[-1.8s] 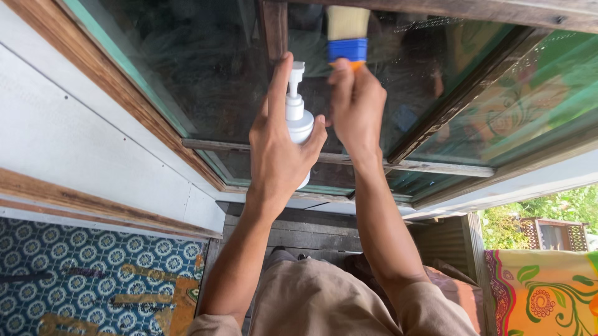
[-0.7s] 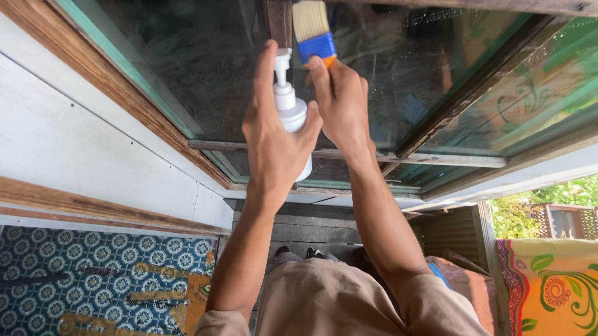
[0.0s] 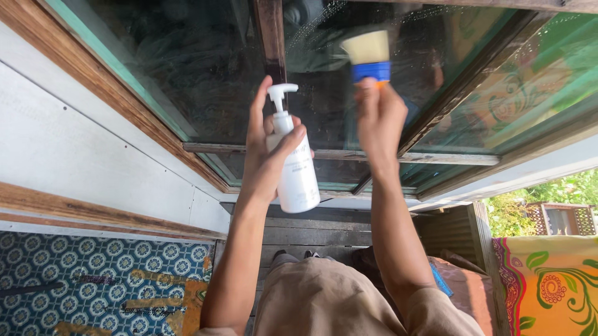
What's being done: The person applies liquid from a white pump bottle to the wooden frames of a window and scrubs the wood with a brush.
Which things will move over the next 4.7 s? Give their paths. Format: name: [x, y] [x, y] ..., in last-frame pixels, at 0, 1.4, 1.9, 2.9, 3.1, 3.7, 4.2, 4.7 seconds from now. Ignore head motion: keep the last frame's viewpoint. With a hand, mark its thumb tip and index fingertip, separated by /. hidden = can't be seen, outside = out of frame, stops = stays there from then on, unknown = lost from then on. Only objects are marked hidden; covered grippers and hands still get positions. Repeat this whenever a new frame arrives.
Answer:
white pump bottle: [292, 152] [226, 107] [216, 103] [191, 122] [204, 121] [172, 128] [175, 126] [142, 103]
blue and orange paintbrush: [371, 72] [284, 53] [242, 79] [264, 94] [249, 108] [244, 106] [254, 106] [217, 81]
left hand: [303, 133]/[265, 80] [259, 97]/[194, 37] [247, 94]/[180, 34] [224, 118]/[167, 54] [231, 121]/[196, 51] [204, 129]/[162, 58] [203, 129]/[169, 62] [172, 101]/[115, 37]
right hand: [368, 76]/[356, 89] [284, 64]/[281, 85] [245, 97]/[238, 88] [266, 101]/[264, 116] [243, 121]/[244, 121] [248, 109]/[243, 122] [256, 110]/[245, 127] [207, 91]/[216, 104]

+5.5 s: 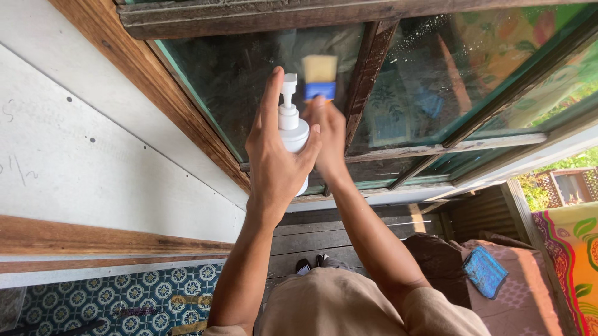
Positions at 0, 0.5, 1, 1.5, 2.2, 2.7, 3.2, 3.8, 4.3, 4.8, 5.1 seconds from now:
white pump bottle: [292, 134] [281, 139] [275, 134] [262, 130] [246, 172] [238, 179] [220, 144] [167, 179] [150, 184] [139, 191] [143, 188]
blue and orange paintbrush: [320, 91] [310, 75] [297, 94] [317, 84] [297, 83] [276, 82] [246, 120] [241, 89] [187, 102] [156, 87] [200, 115]
left hand: [317, 126]/[275, 71] [308, 130]/[259, 76] [302, 121]/[251, 68] [286, 118]/[235, 63] [241, 159]/[222, 126] [243, 162]/[195, 137] [246, 130]/[180, 88] [196, 164]/[118, 127] [183, 169]/[100, 131] [171, 178]/[95, 142] [177, 176]/[97, 134]
right hand: [314, 102]/[295, 110] [305, 85]/[292, 104] [309, 99]/[296, 118] [310, 100]/[295, 111] [304, 94]/[287, 106] [272, 97]/[261, 110] [251, 131]/[246, 131] [245, 103]/[231, 117] [194, 102]/[196, 120] [159, 100]/[176, 110] [205, 119]/[216, 130]

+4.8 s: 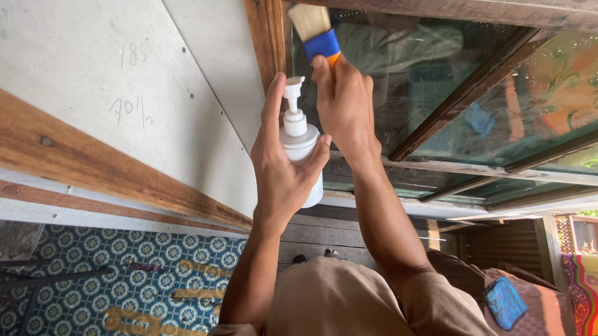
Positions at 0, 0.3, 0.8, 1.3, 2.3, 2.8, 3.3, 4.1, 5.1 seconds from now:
white pump bottle: [299, 143] [298, 141] [307, 142] [345, 120] [352, 129] [369, 138] [350, 148] [326, 143] [289, 132]
blue and orange paintbrush: [321, 46] [337, 84] [395, 87] [361, 104] [398, 101] [415, 113] [373, 121] [351, 72] [310, 91]
left hand: [329, 137]/[279, 85] [328, 137]/[279, 78] [335, 137]/[296, 81] [368, 122]/[355, 56] [375, 128]/[358, 68] [391, 138]/[376, 74] [371, 142]/[342, 88] [348, 134]/[310, 88] [314, 117]/[262, 68]
right hand: [324, 59]/[324, 74] [346, 88]/[343, 102] [385, 92]/[372, 111] [360, 115]/[362, 127] [405, 105]/[386, 122] [423, 114]/[399, 130] [371, 128]/[377, 146] [359, 80]/[348, 98] [315, 95]/[313, 107]

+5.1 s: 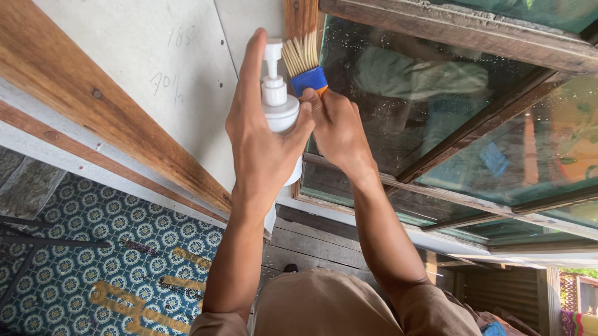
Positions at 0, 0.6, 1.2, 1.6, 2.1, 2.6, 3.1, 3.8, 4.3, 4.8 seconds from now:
white pump bottle: [279, 113] [255, 131] [247, 125] [237, 145] [233, 159] [258, 152] [266, 173] [292, 214] [284, 222] [274, 225]
blue and orange paintbrush: [309, 81] [285, 92] [297, 102] [289, 98] [266, 124] [311, 119] [299, 139] [296, 169] [297, 173] [289, 175]
left hand: [307, 105]/[260, 45] [284, 125]/[235, 57] [274, 120]/[234, 52] [267, 142]/[225, 80] [257, 148]/[220, 95] [282, 144]/[253, 90] [287, 160]/[248, 116] [294, 206]/[284, 186] [282, 211]/[274, 193] [282, 215]/[257, 189]
right hand: [313, 85]/[311, 98] [283, 105]/[279, 120] [299, 105]/[290, 119] [278, 113]/[274, 126] [270, 125]/[266, 134] [306, 128]/[301, 144] [300, 145]/[301, 157] [302, 170]/[301, 182] [297, 176]/[302, 187] [288, 177]/[290, 187]

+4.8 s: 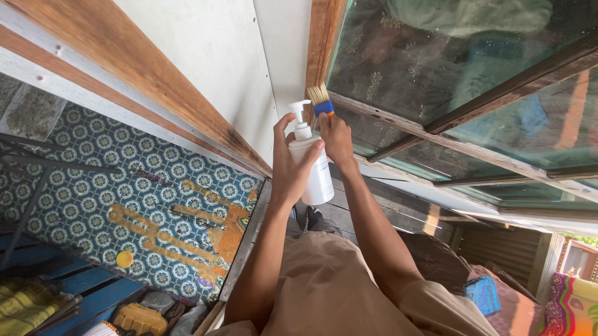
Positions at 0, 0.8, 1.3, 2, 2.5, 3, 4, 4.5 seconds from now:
white pump bottle: [309, 154] [279, 83] outside outside outside outside outside outside
blue and orange paintbrush: [323, 108] outside outside outside outside outside outside outside
left hand: [320, 143]/[294, 114] [309, 75]/outside outside outside outside outside outside outside
right hand: [322, 110]/[322, 123] [357, 9]/[339, 39] outside/[354, 6] outside outside outside outside outside

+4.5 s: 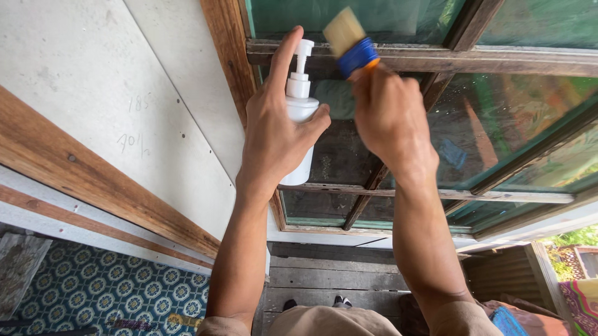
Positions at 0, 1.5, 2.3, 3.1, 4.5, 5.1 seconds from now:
white pump bottle: [298, 112] [346, 114] [358, 113] [369, 114] [405, 106] [385, 110]
blue and orange paintbrush: [358, 58] [389, 86] [398, 90] [444, 53] [439, 91] [426, 97]
left hand: [325, 110]/[293, 34] [372, 110]/[356, 33] [383, 112]/[375, 34] [394, 113]/[383, 36] [426, 105]/[430, 18] [407, 112]/[404, 37]
right hand: [351, 78]/[359, 98] [400, 87]/[407, 113] [413, 85]/[419, 113] [448, 72]/[463, 100] [453, 94]/[467, 121] [437, 104]/[448, 123]

